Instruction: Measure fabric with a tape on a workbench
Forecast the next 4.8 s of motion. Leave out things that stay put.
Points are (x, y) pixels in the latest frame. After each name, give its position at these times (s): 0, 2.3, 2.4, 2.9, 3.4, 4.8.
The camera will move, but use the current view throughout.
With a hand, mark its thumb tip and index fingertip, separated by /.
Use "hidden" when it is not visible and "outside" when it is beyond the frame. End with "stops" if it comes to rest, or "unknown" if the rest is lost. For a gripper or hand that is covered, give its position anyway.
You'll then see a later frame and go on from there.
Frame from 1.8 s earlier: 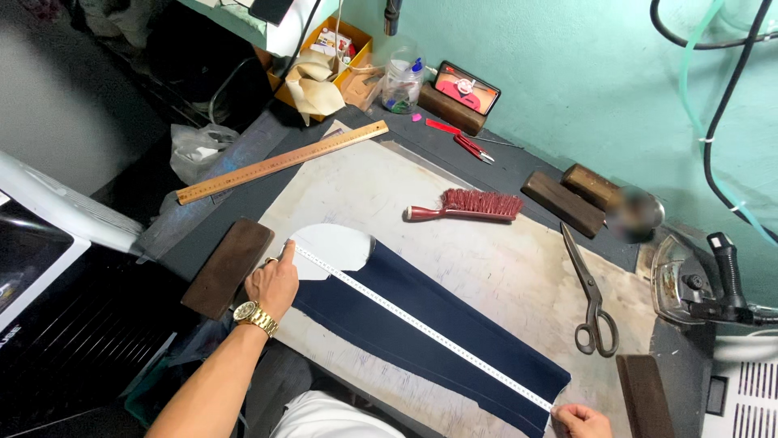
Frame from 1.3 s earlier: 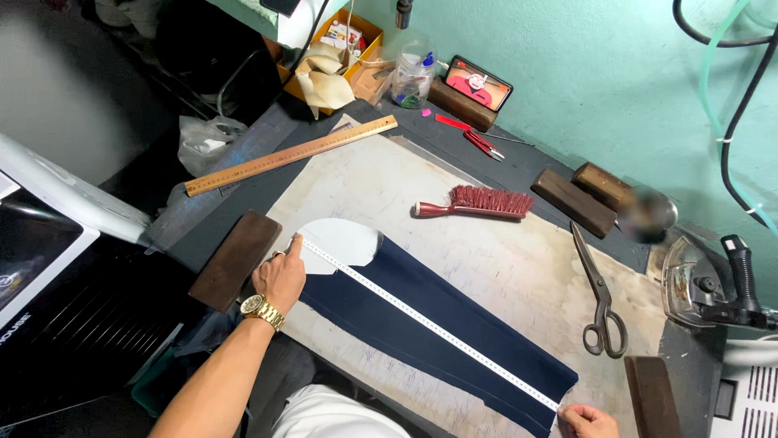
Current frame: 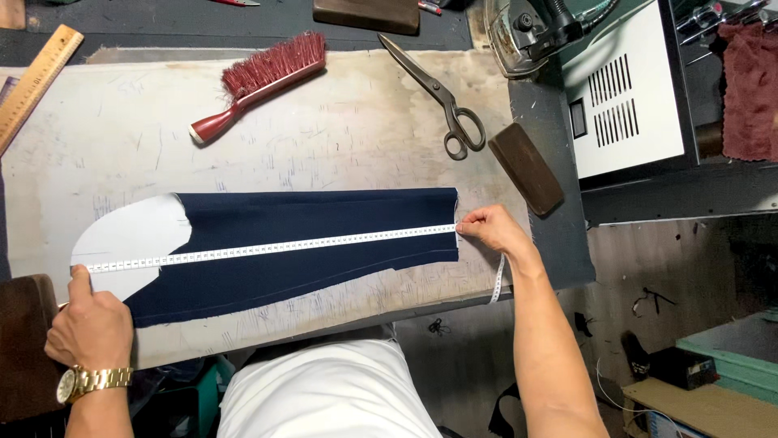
white measuring tape: (304, 243) (323, 275) (309, 270) (307, 250) (329, 242) (355, 233)
pink tailor's chalk: hidden hidden hidden (290, 174) (457, 224) (463, 220)
left hand: (92, 300)/(81, 266) (109, 3)/(106, 6) (115, 11)/(114, 13) (282, 184)/(278, 179) (442, 235)/(441, 227) (446, 233)/(449, 226)

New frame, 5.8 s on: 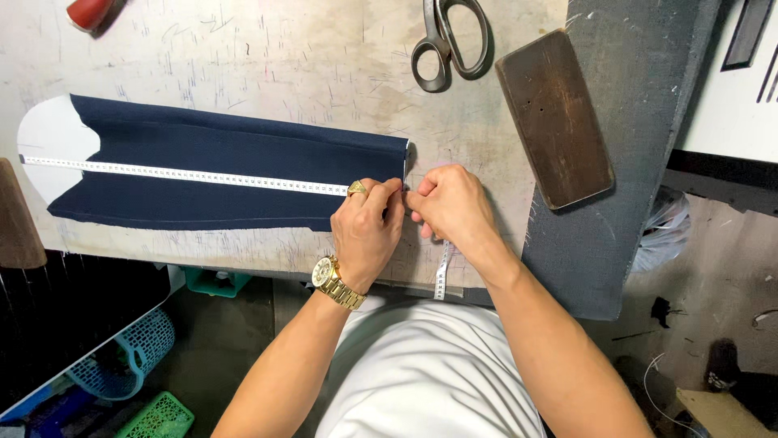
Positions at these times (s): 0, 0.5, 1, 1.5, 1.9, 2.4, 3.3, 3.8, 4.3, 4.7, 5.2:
white measuring tape: (239, 179) (239, 180) (242, 181) (242, 180) (243, 181) (242, 181) (238, 181) (237, 183) (224, 186) (224, 187) (243, 181)
pink tailor's chalk: (405, 187) (404, 188) (405, 188) (405, 188) (405, 187) (405, 187) (403, 189) (384, 213) (358, 232) (353, 231) (340, 237)
left hand: (394, 192)/(399, 184) (394, 192)/(398, 184) (393, 192)/(398, 185) (393, 192)/(397, 185) (393, 191)/(398, 184) (391, 190)/(397, 184) (393, 192)/(395, 186) (377, 215)/(382, 210) (350, 235)/(356, 225) (344, 235)/(351, 230) (336, 240)/(338, 236)

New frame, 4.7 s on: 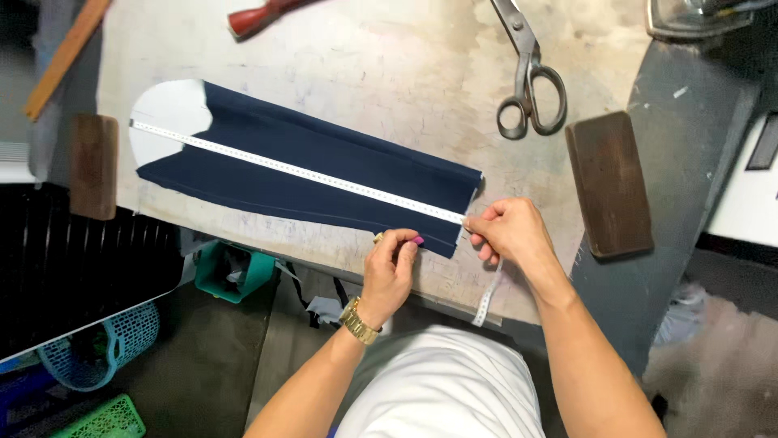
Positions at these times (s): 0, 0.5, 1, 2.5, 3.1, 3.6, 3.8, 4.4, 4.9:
white measuring tape: (316, 178) (325, 179) (341, 174) (300, 172) (304, 175) stops
pink tailor's chalk: (418, 240) (407, 242) hidden (192, 144) hidden hidden hidden hidden hidden
left hand: (410, 242)/(416, 238) (403, 243)/(405, 241) (220, 189)/(227, 181) (193, 147)/(193, 143) (275, 170)/(277, 168) (378, 225)/(381, 222) (370, 219)/(371, 214) (216, 175)/(222, 168) (164, 158)/(169, 151)
right hand: (466, 228)/(474, 238) (467, 224)/(475, 237) (479, 222)/(493, 230) (467, 224)/(481, 229) (468, 225)/(478, 231) (466, 223)/(478, 230) (466, 226)/(476, 234) (469, 220)/(485, 228) (475, 221)/(490, 229)

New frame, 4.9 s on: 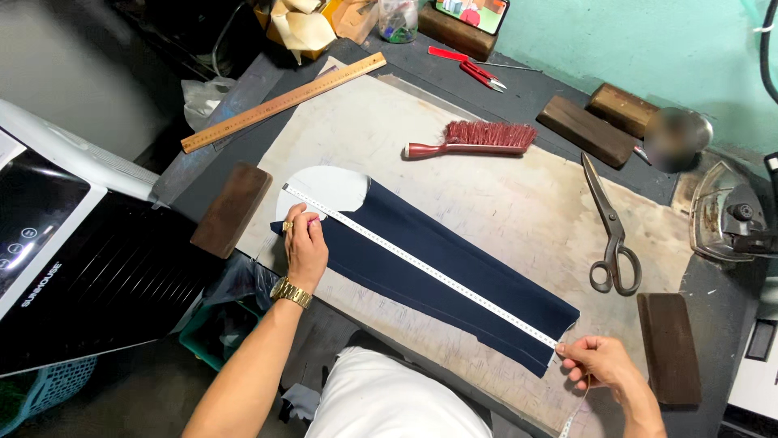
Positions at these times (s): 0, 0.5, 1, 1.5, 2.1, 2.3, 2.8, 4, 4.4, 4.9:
left hand: (313, 222)/(317, 218) (304, 204)/(307, 199) stops

